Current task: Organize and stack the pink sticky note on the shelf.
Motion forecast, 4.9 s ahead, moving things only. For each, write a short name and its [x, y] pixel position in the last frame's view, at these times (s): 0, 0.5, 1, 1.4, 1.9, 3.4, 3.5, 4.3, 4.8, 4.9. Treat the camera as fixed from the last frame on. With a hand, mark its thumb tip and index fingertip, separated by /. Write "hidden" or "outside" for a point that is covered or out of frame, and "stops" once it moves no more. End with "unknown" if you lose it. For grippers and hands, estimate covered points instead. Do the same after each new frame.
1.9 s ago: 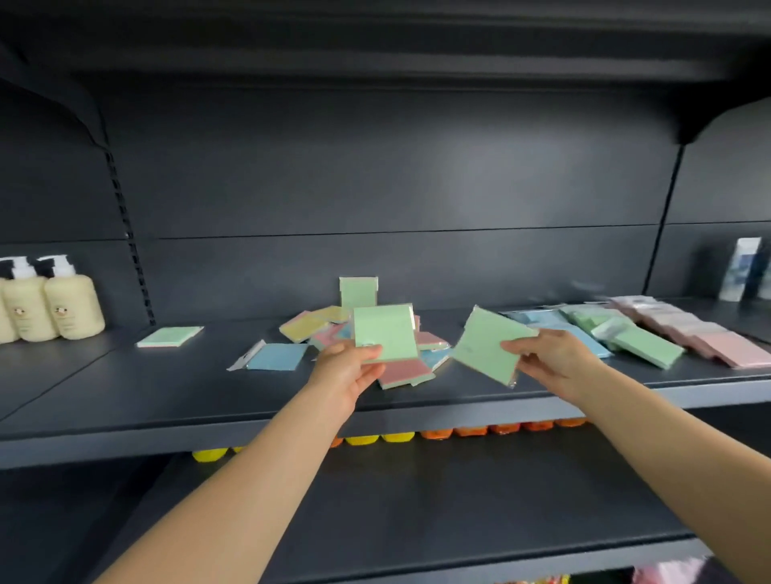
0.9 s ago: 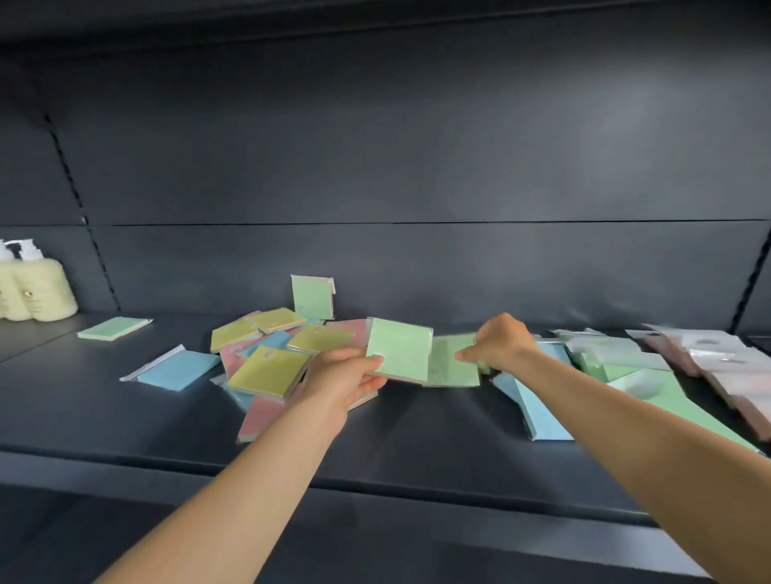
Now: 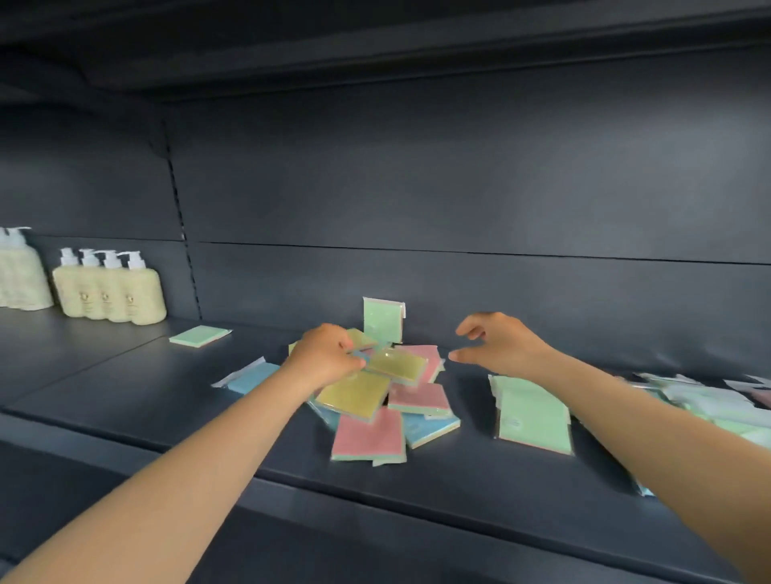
blue sticky note pack with hang tab: [252, 378] [252, 378] [236, 375] [223, 373] [164, 333] [464, 351] [530, 380] [676, 481] [661, 481] [658, 480]
yellow sticky note pad: [359, 338] [359, 338] [348, 337] [336, 329] [248, 359] [239, 358] stops
left hand: [369, 364]/[362, 349] [263, 381]/[238, 350] [225, 381]/[227, 372] [212, 382]/[224, 361] [159, 341]/[163, 330] [450, 353]/[449, 349] [513, 384]/[509, 378] [658, 466]/[620, 469] [384, 376]/[375, 369] [322, 364]/[313, 357]
right hand: [449, 354]/[456, 335] [331, 348]/[355, 327] [327, 338]/[361, 340] [332, 324]/[341, 310] [253, 352]/[259, 342] [483, 367]/[485, 366] [557, 398]/[561, 398] [701, 493]/[721, 489] [464, 395]/[480, 372] [402, 391]/[415, 363]

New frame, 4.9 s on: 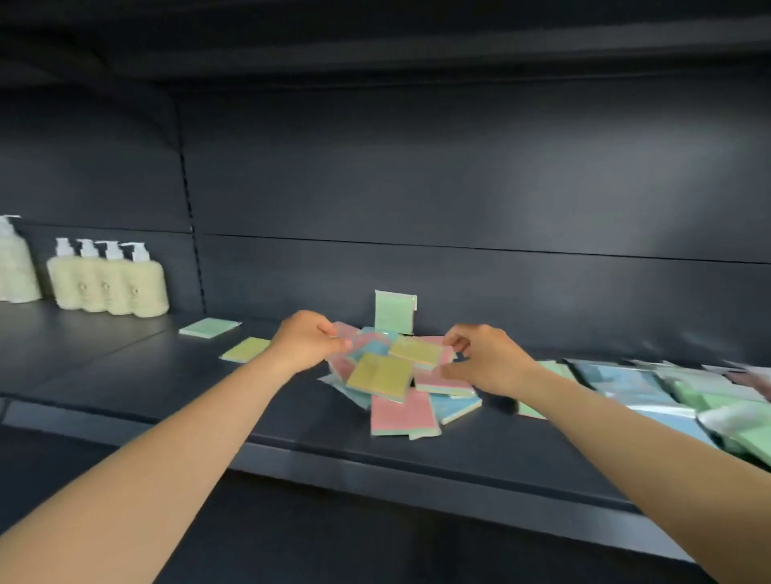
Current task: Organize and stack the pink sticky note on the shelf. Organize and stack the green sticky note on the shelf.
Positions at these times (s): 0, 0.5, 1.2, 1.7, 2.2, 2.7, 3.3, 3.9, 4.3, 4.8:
yellow sticky note pad: [311, 342] [303, 339] [268, 322] [241, 354] stops
green sticky note pad: [210, 328] [211, 326] [222, 333] [223, 333] [232, 300] [351, 286] [547, 389] [547, 408] [534, 408] [534, 408]
yellow sticky note pad: [381, 374] [381, 374] [381, 374] [381, 374] [381, 374] [381, 374] [381, 374] [381, 374] [381, 375] [353, 383]
left hand: [355, 347]/[344, 341] [201, 326]/[183, 324] [212, 336]/[192, 331] [209, 338]/[196, 329] [215, 305]/[217, 292] [336, 296]/[344, 290] [531, 398]/[522, 393] [525, 406]/[499, 398] [395, 383]/[382, 346] [357, 388]/[349, 371]
right hand: [433, 370]/[441, 346] [298, 339]/[321, 342] [275, 318]/[281, 312] [254, 346]/[265, 344] [263, 323]/[284, 317] [352, 292]/[350, 291] [561, 388]/[574, 393] [568, 403]/[579, 400] [466, 360]/[473, 339] [404, 355]/[423, 354]

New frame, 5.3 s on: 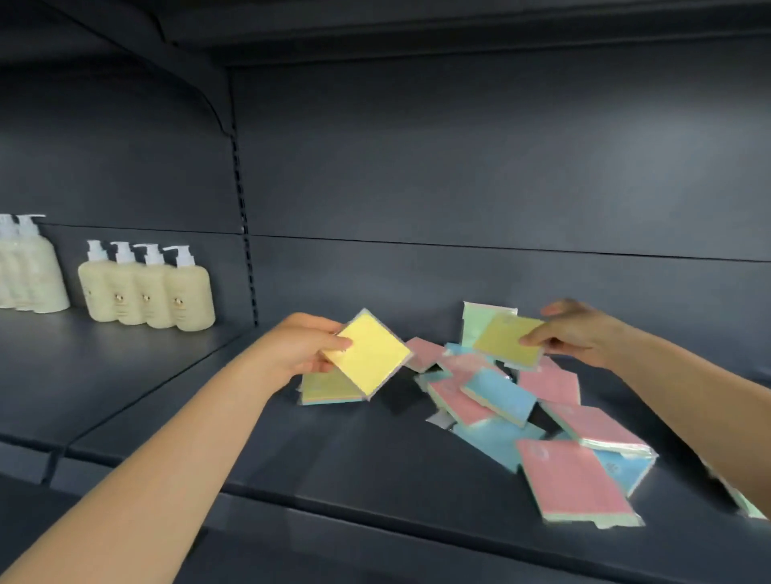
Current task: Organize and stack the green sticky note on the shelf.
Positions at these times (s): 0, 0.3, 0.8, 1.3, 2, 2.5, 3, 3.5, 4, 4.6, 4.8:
yellow sticky note pad: [367, 353] [271, 325] [253, 339] [254, 345] [250, 335] [273, 388] [266, 388] stops
yellow sticky note pad: [511, 340] [410, 360] [320, 391] [304, 396] [302, 406] stops
blue sticky note pad: [499, 395] [499, 395] [499, 395] [499, 395] [499, 395] [499, 395] [499, 395] [507, 399] [504, 391] [453, 351] [420, 335]
pink sticky note pad: [595, 426] [595, 426] [595, 426] [595, 426] [595, 426] [595, 426] [595, 426] [579, 424] [586, 412] [581, 378] [556, 367]
left hand: [351, 347]/[355, 337] [257, 328]/[254, 326] [236, 344]/[234, 342] [232, 349]/[237, 343] [227, 342]/[233, 338] [259, 397]/[226, 397] [352, 395]/[346, 391] [520, 397]/[499, 376] [498, 402]/[490, 373] [440, 353]/[438, 342] [406, 335]/[404, 327]
right hand: [524, 352]/[533, 324] [395, 335]/[397, 319] [311, 371]/[308, 358] [293, 375]/[292, 369] [300, 372]/[311, 350] [415, 435]/[429, 403] [604, 543]/[623, 522] [593, 425]/[647, 446] [609, 436]/[631, 421] [606, 376]/[604, 365] [577, 361]/[575, 352]

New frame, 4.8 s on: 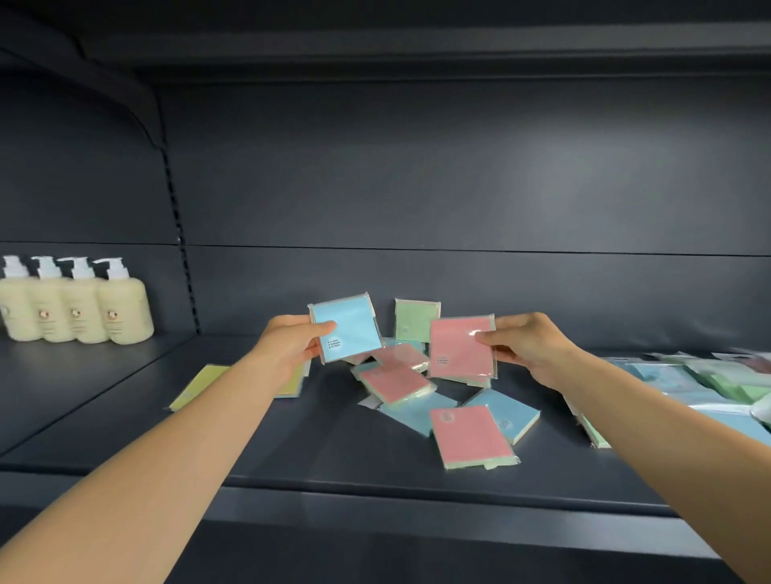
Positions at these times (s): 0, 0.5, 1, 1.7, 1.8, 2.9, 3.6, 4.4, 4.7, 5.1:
blue sticky note pad: [346, 328] [187, 324] [162, 372] [162, 382] stops
pink sticky note pad: [463, 347] [305, 340] [296, 379] [313, 439] stops
pink sticky note pad: [395, 382] [395, 382] [395, 382] [395, 382] [395, 382] [397, 380] [276, 369] [277, 401] [316, 410] [315, 409]
pink sticky note pad: [471, 436] [471, 436] [471, 436] [471, 436] [471, 436] [512, 412] [455, 386] [320, 433] stops
blue sticky note pad: [507, 413] [507, 413] [507, 413] [507, 413] [507, 413] [507, 413] [507, 413] [507, 413] [507, 413] [491, 408]
left hand: [333, 329]/[333, 322] [169, 320]/[171, 317] [150, 367]/[145, 369] [206, 343]/[183, 336] [246, 340]/[231, 331] [382, 383]/[390, 359] [260, 379]/[264, 364] [260, 404]/[265, 391] [302, 411]/[283, 413] [406, 395]/[393, 379]
right hand: [474, 339]/[475, 333] [316, 333]/[321, 330] [314, 368]/[312, 368] [354, 417]/[366, 423] [369, 408]/[388, 404] [517, 436]/[514, 393] [471, 372]/[468, 366] [366, 402]/[379, 415] [453, 412]/[469, 405] [498, 422]/[528, 405]

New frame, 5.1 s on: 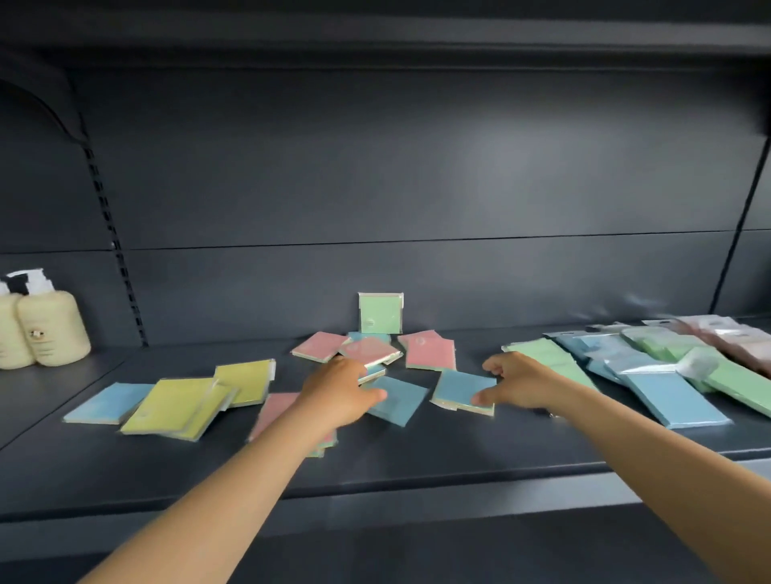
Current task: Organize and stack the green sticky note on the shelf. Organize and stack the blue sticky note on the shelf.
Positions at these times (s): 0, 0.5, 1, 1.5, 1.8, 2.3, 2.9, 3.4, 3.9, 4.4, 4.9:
blue sticky note pack with hang tab: [396, 400] [406, 406] [413, 428] [414, 400] [274, 348] outside [13, 360] [129, 371] [305, 475] [555, 424] [682, 400]
blue sticky note pad: [464, 390] [489, 397] [506, 357] [502, 326] [421, 338] [102, 394] [55, 432] [63, 436] stops
left hand: [383, 387]/[368, 373] [424, 414]/[396, 411] [448, 432]/[392, 403] [405, 398]/[396, 399] [255, 357]/[259, 351] outside outside [94, 380]/[97, 372] [255, 488]/[274, 453] [525, 433]/[524, 413] [670, 402]/[671, 397]
right hand: [471, 402]/[496, 383] [483, 414]/[485, 394] [499, 343]/[502, 342] [501, 314]/[508, 316] [431, 330]/[429, 329] [133, 384]/[134, 379] [89, 414]/[120, 403] [127, 377]/[134, 374] [317, 501]/[323, 497] [597, 443]/[609, 439] [718, 405]/[713, 398]

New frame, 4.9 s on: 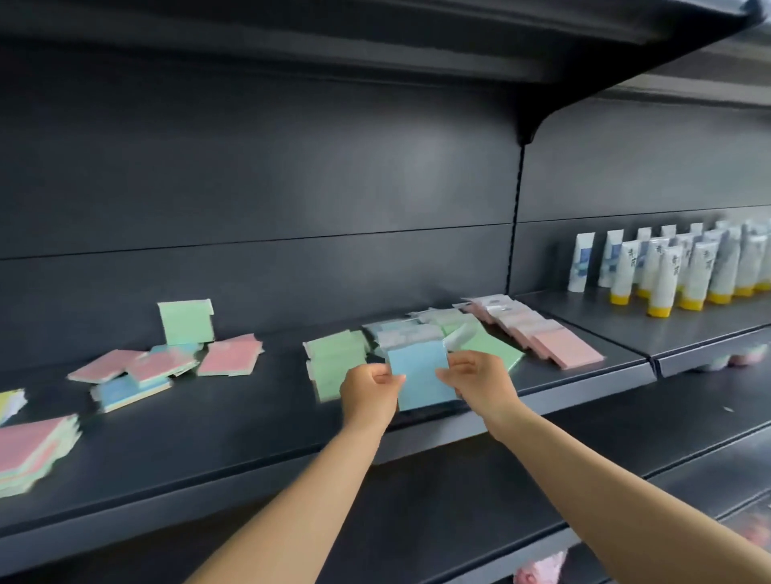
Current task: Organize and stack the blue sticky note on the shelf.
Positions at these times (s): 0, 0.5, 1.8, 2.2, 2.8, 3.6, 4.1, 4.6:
blue sticky note pack with hang tab: [420, 373] [422, 366] [431, 359] stops
pink sticky note pad: [106, 366] [106, 366] [106, 366] [106, 366] [107, 366] [85, 339] [112, 391] [136, 443]
pink sticky note pad: [161, 366] [161, 366] [161, 366] [161, 366] [149, 364] [195, 406] [217, 436] [243, 420]
left hand: [401, 376]/[405, 372] [414, 368]/[412, 356] [16, 417]/[20, 391] outside [102, 364]/[78, 363] [62, 351]/[50, 344] [80, 407]/[77, 395] [123, 416]/[102, 410]
right hand: [438, 374]/[442, 368] [438, 359]/[441, 342] [210, 379]/[229, 340] [98, 400]/[132, 374] [127, 375]/[168, 366] [191, 391]/[197, 379] [233, 429]/[230, 420] [265, 396]/[253, 392]

